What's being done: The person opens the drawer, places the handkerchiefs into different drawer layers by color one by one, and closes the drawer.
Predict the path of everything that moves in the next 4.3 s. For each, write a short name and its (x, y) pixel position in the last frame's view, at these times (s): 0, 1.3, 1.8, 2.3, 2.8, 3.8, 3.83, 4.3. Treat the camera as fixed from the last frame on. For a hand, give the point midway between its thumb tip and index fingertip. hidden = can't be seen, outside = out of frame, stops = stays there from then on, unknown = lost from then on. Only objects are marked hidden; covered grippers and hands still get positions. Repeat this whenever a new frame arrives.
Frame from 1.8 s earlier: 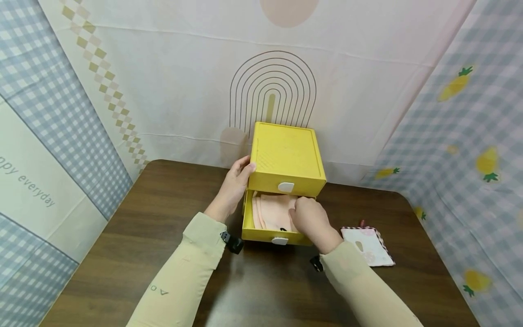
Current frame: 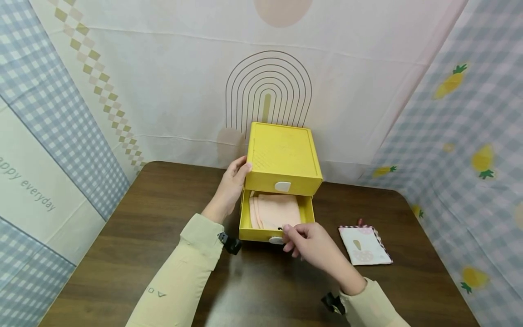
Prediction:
yellow middle drawer with white handle: (275, 233) (277, 229) (276, 212) (275, 202) stops
right hand: (286, 236) (282, 234) (281, 218) (280, 204) (280, 205) (272, 217) stops

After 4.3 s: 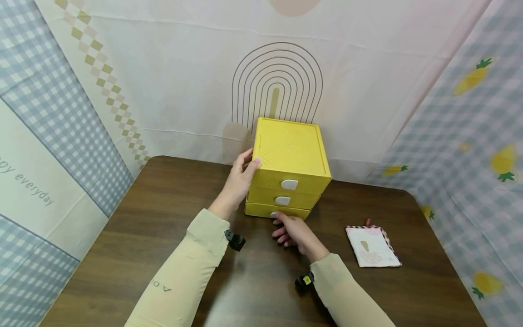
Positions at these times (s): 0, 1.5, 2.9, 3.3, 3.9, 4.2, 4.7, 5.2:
yellow bottom drawer with white handle: (277, 213) (274, 226) (275, 236) stops
right hand: (276, 218) (277, 244) (307, 245) (312, 241) (316, 235) (337, 225) (380, 229) (380, 239)

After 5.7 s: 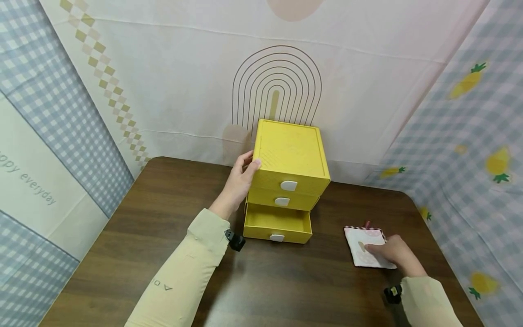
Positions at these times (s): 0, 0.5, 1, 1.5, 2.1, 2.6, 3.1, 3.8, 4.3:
white handkerchief with red checked trim: (369, 247) (366, 246) (359, 240) (353, 231) (338, 231) (311, 226) (292, 220) (294, 224) (287, 229)
right hand: (377, 246) (377, 242) (371, 232) (361, 218) (344, 219) (320, 219) (304, 212) (307, 218) (299, 223)

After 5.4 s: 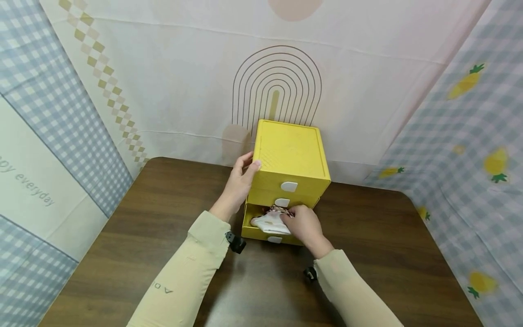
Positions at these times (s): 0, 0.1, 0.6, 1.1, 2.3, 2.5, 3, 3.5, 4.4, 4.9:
yellow bottom drawer with white handle: (275, 233) (275, 233) (275, 233) (275, 233) (275, 233) (275, 233) (275, 233) (275, 233) (275, 233) (287, 237)
left hand: (258, 157) (258, 158) (258, 157) (259, 157) (259, 157) (259, 157) (259, 158) (260, 158) (257, 173) (259, 205)
right hand: (288, 220) (288, 220) (288, 223) (292, 223) (294, 223) (291, 223) (288, 224) (290, 222) (304, 212) (311, 220)

